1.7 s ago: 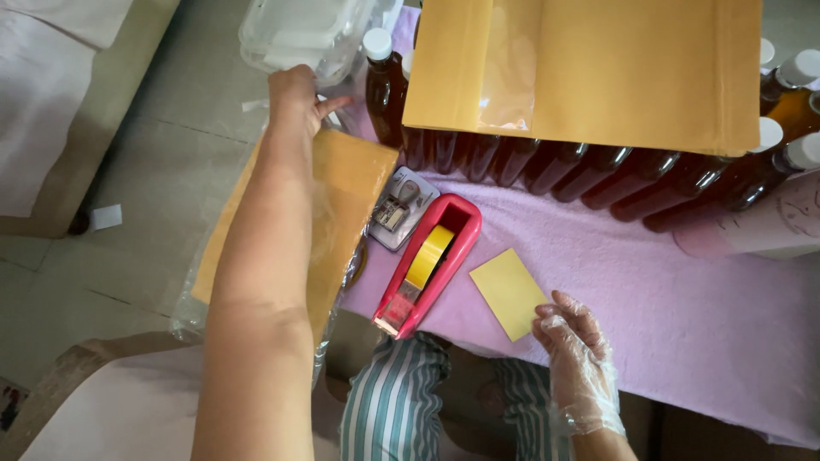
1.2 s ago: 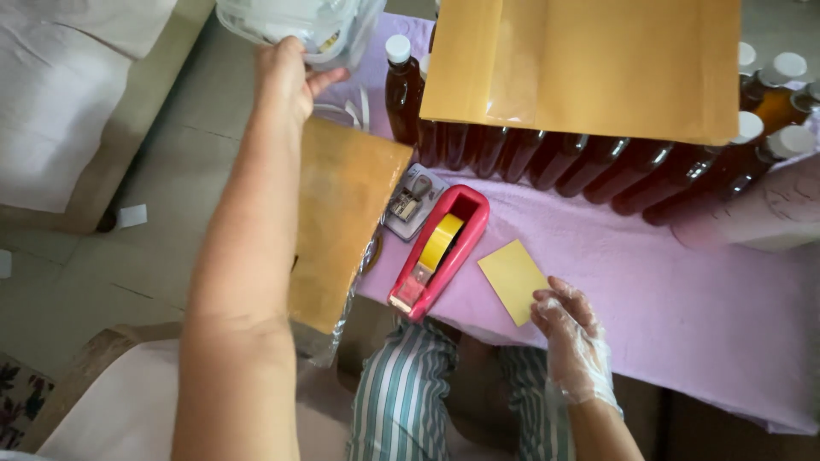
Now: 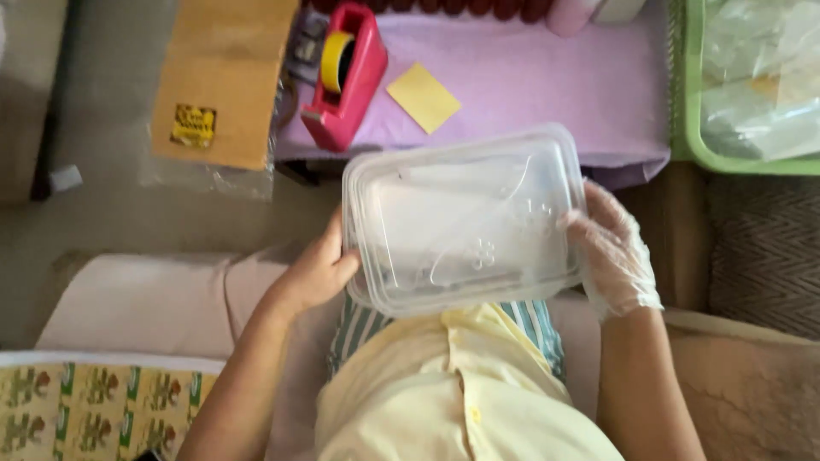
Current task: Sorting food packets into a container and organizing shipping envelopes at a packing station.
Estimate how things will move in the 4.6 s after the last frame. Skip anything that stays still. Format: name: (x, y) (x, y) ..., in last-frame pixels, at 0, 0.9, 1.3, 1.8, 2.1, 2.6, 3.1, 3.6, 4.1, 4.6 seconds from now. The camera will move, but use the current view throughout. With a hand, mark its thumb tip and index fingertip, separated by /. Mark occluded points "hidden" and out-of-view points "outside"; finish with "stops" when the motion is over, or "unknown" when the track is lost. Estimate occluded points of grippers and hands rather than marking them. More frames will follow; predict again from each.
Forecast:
clear plastic container: (464, 224) (443, 217) stops
clear plastic lid: (464, 218) (565, 68) (549, 91) (524, 97) stops
plastic-wrapped stack of white sheets: hidden (450, 215) (453, 221) (460, 174) (447, 169) (415, 172) (420, 176) (422, 176) (423, 167) (430, 169)
left hand: (357, 252)/(351, 195) (392, 217)/(377, 176) (402, 249)/(427, 183) (403, 177)/(408, 155) (396, 165)/(386, 157) (386, 242)/(396, 232) (376, 234)/(391, 231) (435, 249)/(423, 194) (406, 231)/(419, 221) (420, 217)/(414, 220)
right hand: (565, 220)/(567, 186) (615, 100)/(615, 96) (606, 135)/(626, 112) (595, 123)/(615, 93) (467, 204)/(481, 188) (419, 255)/(425, 186) (454, 252)/(429, 202) (455, 212)/(442, 200) (456, 247)/(451, 181) (478, 257)/(447, 181)

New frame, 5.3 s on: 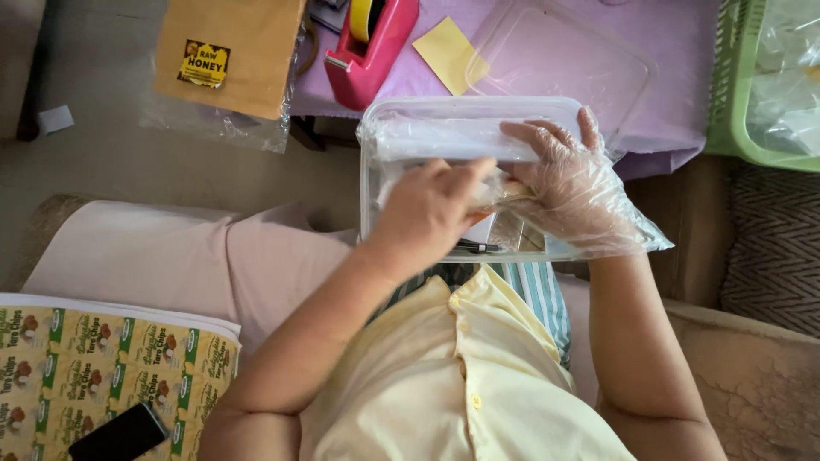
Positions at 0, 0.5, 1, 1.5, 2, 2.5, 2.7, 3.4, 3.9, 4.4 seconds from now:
plastic-wrapped stack of white sheets: (464, 138) (462, 141) (456, 181) stops
clear bag of labels marked 200 grams: (477, 192) (454, 195) (547, 182) (574, 170) (581, 175) (555, 158) (532, 165) (490, 184) (501, 190) (549, 169)
left hand: (462, 204)/(492, 165) (416, 200)/(405, 178) (487, 201)/(460, 164) (490, 228)/(462, 156) (551, 259)/(527, 119) (544, 232)/(534, 123) (520, 220)/(523, 128) (508, 174)/(476, 91) (516, 187)/(506, 153) (557, 229)/(541, 135)
right hand: (492, 204)/(497, 171) (491, 234)/(498, 186) (586, 253)/(656, 73) (682, 141)/(664, 133) (662, 166)/(677, 138) (544, 181)/(569, 115) (501, 196)/(518, 121) (640, 154)/(650, 104) (615, 180)/(602, 154) (564, 223)/(582, 161)

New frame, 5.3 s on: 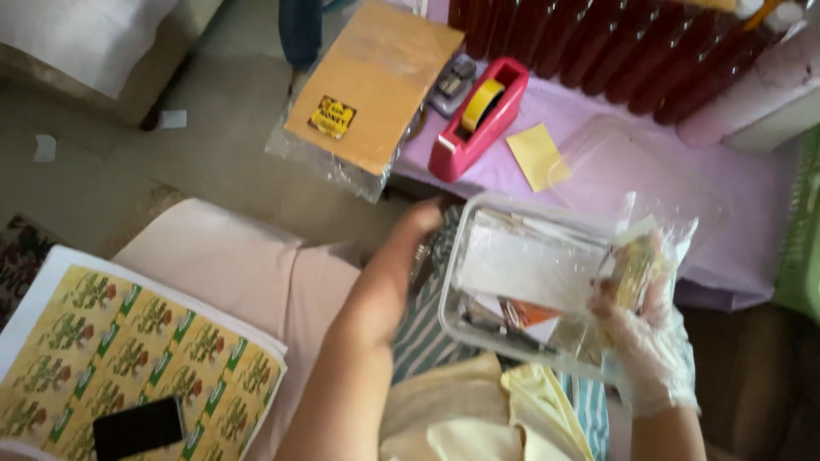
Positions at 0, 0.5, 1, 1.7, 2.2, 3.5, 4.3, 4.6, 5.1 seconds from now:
clear bag of labels marked 200 grams: (635, 271) (626, 253) (630, 271) (635, 295) (628, 312) (613, 325) (573, 321) (573, 319) (581, 325)
left hand: (454, 211)/(458, 202) (457, 219)/(458, 197) (438, 209)/(442, 193) (646, 253)/(638, 242) (584, 265)/(601, 250) (603, 302)/(578, 270) (551, 289)/(547, 283) (545, 290)/(541, 283) (543, 299)/(543, 298)
right hand: (600, 303)/(660, 233) (583, 288)/(643, 224) (592, 311)/(642, 237) (607, 303)/(608, 241) (647, 347)/(582, 268) (588, 356)/(581, 273) (565, 332)/(561, 289) (561, 317)/(556, 286) (565, 324)/(549, 283)

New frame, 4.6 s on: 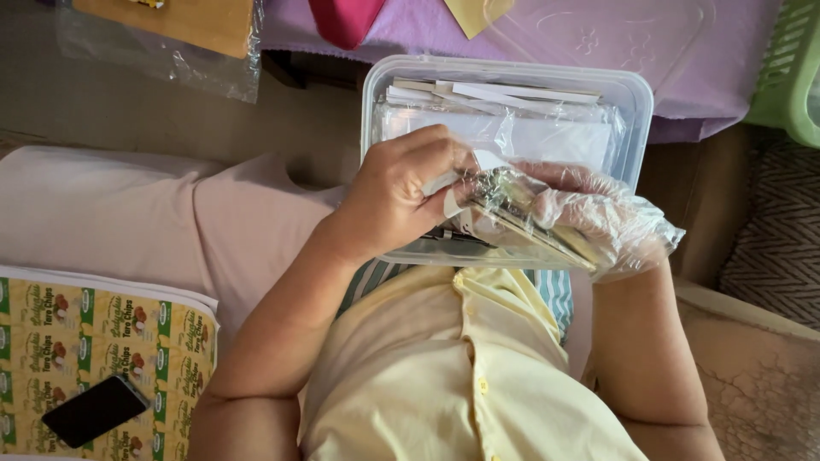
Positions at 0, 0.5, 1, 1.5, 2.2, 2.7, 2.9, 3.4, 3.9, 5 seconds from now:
clear bag of labels marked 200 grams: (519, 211) (525, 220) (527, 225) (535, 218) (521, 215) (497, 170) (488, 180) (475, 194) (462, 209) (462, 209)
stack of yellow taro chips labels: hidden hidden hidden hidden (463, 149) (444, 91) (487, 131) (591, 148) (559, 155) (573, 161)
taro chips front label: hidden hidden hidden hidden hidden hidden (488, 125) (583, 147) (550, 153) (534, 134)
left hand: (480, 182)/(472, 174) (480, 194)/(477, 195) (489, 201)/(478, 182) (494, 197)/(469, 188) (434, 126)/(450, 117) (343, 179)/(356, 125) (414, 208)/(417, 179) (531, 234)/(542, 202) (535, 177)/(509, 129) (509, 154)/(492, 130)
right hand: (507, 208)/(500, 164) (510, 218)/(489, 165) (544, 187)/(494, 172) (549, 227)/(502, 169) (559, 264)/(497, 160) (483, 195)/(496, 128) (459, 220)/(491, 134) (577, 158)/(525, 109) (522, 180)/(535, 144) (563, 175)/(555, 155)

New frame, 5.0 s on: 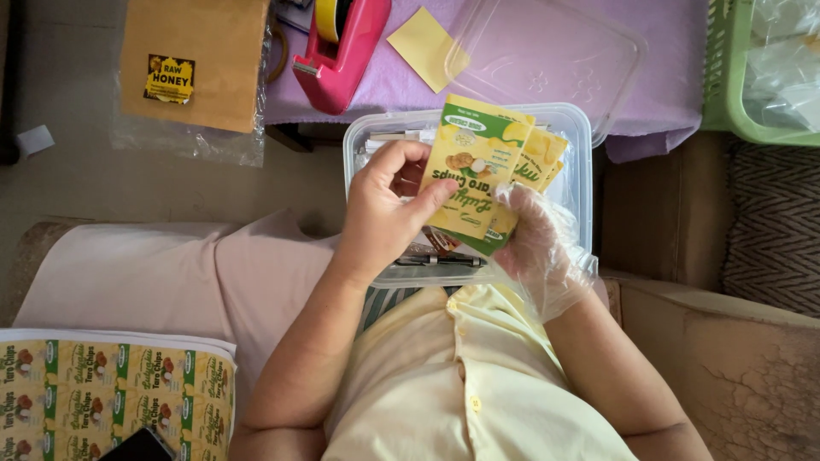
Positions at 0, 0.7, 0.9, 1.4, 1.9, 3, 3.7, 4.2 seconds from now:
taro chips front label: (474, 164) (420, 140) (349, 102) (419, 130) outside hidden hidden hidden
taro chips nutrition label: hidden (479, 173) (480, 163) (477, 166) (372, 18) outside stops
taro chips front label: (428, 49) (428, 49) (428, 49) (428, 49) (428, 49) (437, 58) (422, 25) (438, 32)
left hand: (458, 183)/(441, 165) (407, 155)/(388, 157) (342, 124)/(302, 71) (451, 160)/(427, 164) (335, 13)/(318, 47) (401, 62)/(432, 37) (393, 19)/(405, 12) (390, 41)/(410, 22)
right hand: (501, 193)/(496, 179) (470, 173)/(488, 158) (495, 185)/(494, 155) (457, 169)/(485, 152) (500, 186)/(496, 159) (508, 184)/(502, 161) (506, 177)/(498, 147) (503, 180)/(497, 147)

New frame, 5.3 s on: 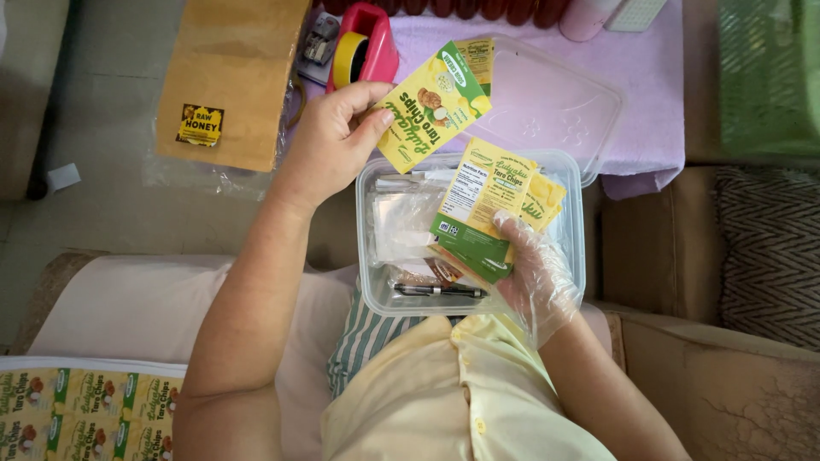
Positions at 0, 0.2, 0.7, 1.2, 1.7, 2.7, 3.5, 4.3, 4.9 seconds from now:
taro chips front label: (429, 106) (429, 108) (399, 70) (430, 80) (412, 100) stops
taro chips nutrition label: (482, 207) (481, 207) (483, 205) (485, 205) (492, 196) (438, 92) stops
left hand: (391, 116)/(405, 95) (391, 118)/(403, 95) (358, 96)/(370, 73) (406, 96)/(412, 73) (471, 194)/(457, 186) (463, 110)/(468, 99) (458, 191)/(466, 180) (454, 210)/(465, 200) (459, 211)/(442, 227)
right hand: (496, 219)/(487, 184) (497, 220)/(491, 187) (497, 221)/(493, 192) (499, 222)/(493, 194) (489, 194)/(496, 194) (509, 214)/(505, 191) (511, 207)/(513, 200) (492, 205)/(508, 212) (500, 216)/(502, 206)

